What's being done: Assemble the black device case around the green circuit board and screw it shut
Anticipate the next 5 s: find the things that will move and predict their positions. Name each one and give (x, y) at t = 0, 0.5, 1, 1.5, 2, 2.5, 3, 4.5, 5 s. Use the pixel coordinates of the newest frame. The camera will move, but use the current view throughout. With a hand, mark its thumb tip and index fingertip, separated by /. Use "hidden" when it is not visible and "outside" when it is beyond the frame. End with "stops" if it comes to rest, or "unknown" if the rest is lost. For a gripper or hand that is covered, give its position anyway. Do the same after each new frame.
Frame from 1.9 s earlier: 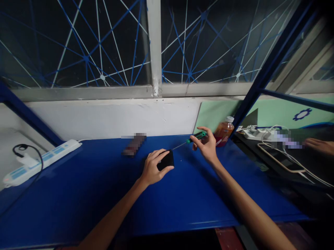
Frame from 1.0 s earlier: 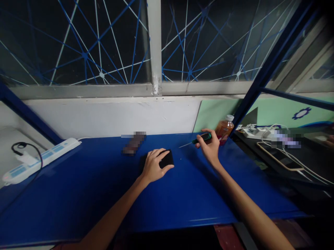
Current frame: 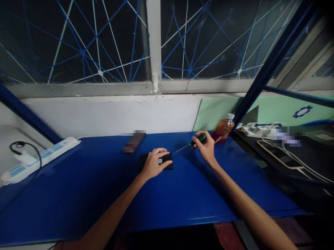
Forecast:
black device case: (157, 162) (157, 162) (157, 162) (157, 162) (157, 162) (157, 162) (157, 162) (159, 154) (158, 152)
green and black screwdriver: (193, 144) (187, 147) (186, 148) (186, 147) (187, 147) (187, 148) (187, 148) (191, 144) (191, 143)
left hand: (171, 161)/(171, 154) (171, 160)/(169, 158) (170, 160)/(169, 159) (170, 159)/(169, 159) (169, 158)/(169, 158) (169, 159)/(168, 160) (170, 160)/(170, 157) (169, 158)/(167, 146) (168, 158)/(166, 146)
right hand: (194, 137)/(197, 135) (188, 140)/(192, 138) (187, 141)/(191, 139) (188, 140)/(192, 139) (189, 140)/(192, 138) (188, 141)/(191, 139) (187, 142)/(190, 140) (195, 138)/(197, 135) (193, 138)/(195, 136)

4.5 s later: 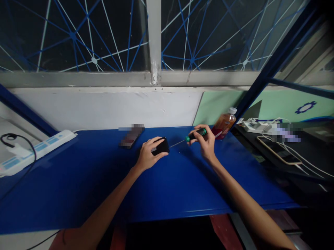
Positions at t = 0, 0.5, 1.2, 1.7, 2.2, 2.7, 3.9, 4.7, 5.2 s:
green and black screwdriver: (190, 138) (190, 138) (188, 138) (189, 138) (189, 139) (185, 138) (186, 140) (184, 144) (185, 150)
left hand: (167, 152)/(165, 140) (166, 152)/(165, 140) (166, 152)/(165, 142) (166, 152)/(165, 142) (166, 153)/(165, 142) (163, 151)/(163, 141) (163, 151)/(162, 141) (163, 155)/(163, 146) (164, 158)/(166, 149)
right hand: (195, 132)/(197, 129) (192, 132)/(195, 130) (196, 131)/(195, 128) (196, 131)/(195, 130) (193, 132)/(194, 129) (192, 133)/(192, 128) (188, 134)/(191, 132) (186, 141)/(188, 142) (187, 149)/(190, 150)

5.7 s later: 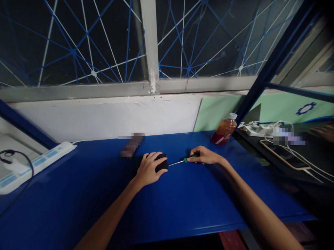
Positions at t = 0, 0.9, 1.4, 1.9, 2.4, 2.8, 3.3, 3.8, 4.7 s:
green and black screwdriver: (187, 160) (188, 161) (188, 160) (187, 159) (188, 160) (187, 159) (198, 144) (193, 148) (187, 152)
left hand: (166, 169)/(168, 159) (166, 169)/(168, 158) (166, 169)/(167, 158) (166, 169)/(167, 158) (166, 169)/(168, 159) (166, 169)/(168, 159) (167, 168)/(170, 155) (167, 169)/(170, 154) (171, 166)/(170, 166)
right hand: (188, 160)/(194, 161) (188, 165)/(190, 159) (188, 158)/(191, 161) (190, 163)/(191, 158) (188, 157)/(190, 160) (187, 159)/(190, 160) (192, 143)/(197, 143) (190, 144)/(193, 145) (187, 147)/(190, 147)

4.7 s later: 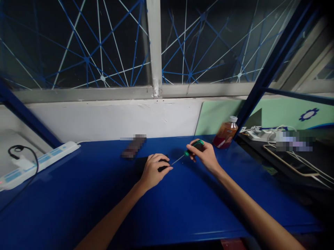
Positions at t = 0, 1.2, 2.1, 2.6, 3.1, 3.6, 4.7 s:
black device case: (154, 165) (154, 166) (156, 165) (154, 174) (161, 166) (159, 166) (160, 161)
green and black screwdriver: (188, 152) (187, 153) (192, 147) (192, 147) (193, 146) stops
left hand: (172, 167)/(171, 167) (171, 166)/(173, 164) (166, 166)/(161, 158) (165, 165)/(166, 158) (163, 162)/(156, 158) (175, 180)/(172, 157) (171, 169)/(168, 150)
right hand: (188, 147)/(191, 147) (187, 149)/(190, 139) (193, 142)/(195, 136) (193, 142)/(196, 137) (196, 140)/(198, 135) stops

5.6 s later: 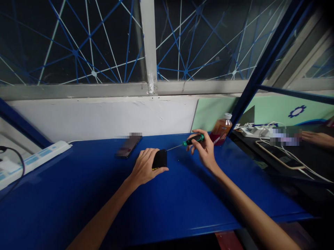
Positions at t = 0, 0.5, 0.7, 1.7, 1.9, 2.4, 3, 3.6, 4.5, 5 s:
right hand: (193, 139)/(194, 132) (192, 139)/(194, 132) (194, 138)/(194, 132) (191, 140)/(193, 136) (193, 140)/(194, 132) (193, 141)/(195, 132) (191, 140)/(194, 135) (191, 139)/(193, 136) (193, 139)/(194, 136) (192, 140)/(194, 139)

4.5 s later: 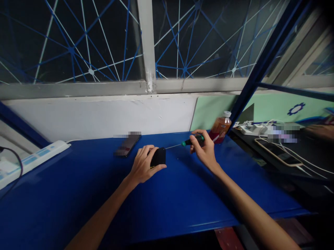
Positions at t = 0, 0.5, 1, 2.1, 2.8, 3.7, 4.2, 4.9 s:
black device case: (154, 157) (154, 157) (154, 157) (155, 158) (155, 165) stops
green and black screwdriver: (186, 143) (186, 144) (187, 144) (186, 142) (191, 147) (187, 149) stops
left hand: (165, 165)/(160, 150) (165, 165)/(160, 150) (166, 166)/(161, 150) (166, 166)/(161, 150) (172, 178)/(167, 158) (169, 166)/(171, 165) (169, 166)/(171, 167) (168, 165)/(169, 166)
right hand: (192, 137)/(193, 134) (191, 138)/(193, 137) (191, 138)/(193, 135) (190, 138)/(193, 130) (190, 141)/(191, 139) (188, 141)/(189, 137) (187, 141)/(189, 138) (186, 142)/(188, 139)

